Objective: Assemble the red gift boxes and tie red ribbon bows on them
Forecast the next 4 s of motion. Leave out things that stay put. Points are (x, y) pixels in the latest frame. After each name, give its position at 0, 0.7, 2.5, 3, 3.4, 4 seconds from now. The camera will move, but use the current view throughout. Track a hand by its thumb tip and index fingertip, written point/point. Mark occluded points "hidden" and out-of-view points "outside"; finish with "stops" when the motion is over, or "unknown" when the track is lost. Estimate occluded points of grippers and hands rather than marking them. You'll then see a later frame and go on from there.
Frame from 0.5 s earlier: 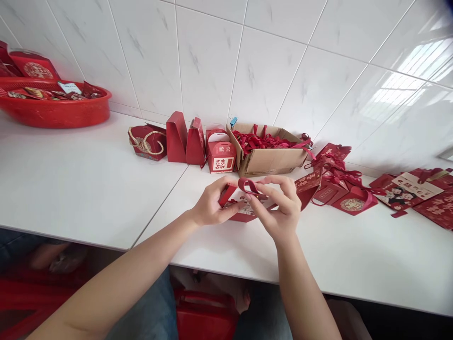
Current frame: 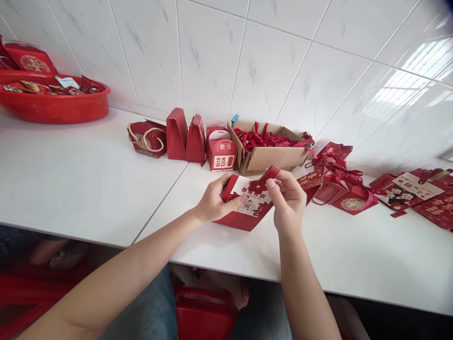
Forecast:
red gift box with white illustrated panel: (248, 201) (276, 173) (259, 172) stops
left hand: (246, 199)/(241, 184) (231, 179)/(219, 163) (236, 199)/(238, 196) stops
right hand: (267, 182)/(269, 175) (269, 181)/(283, 176) (241, 142)/(239, 140) (246, 128)/(242, 119) (239, 143)/(240, 140) (269, 127)/(264, 123)

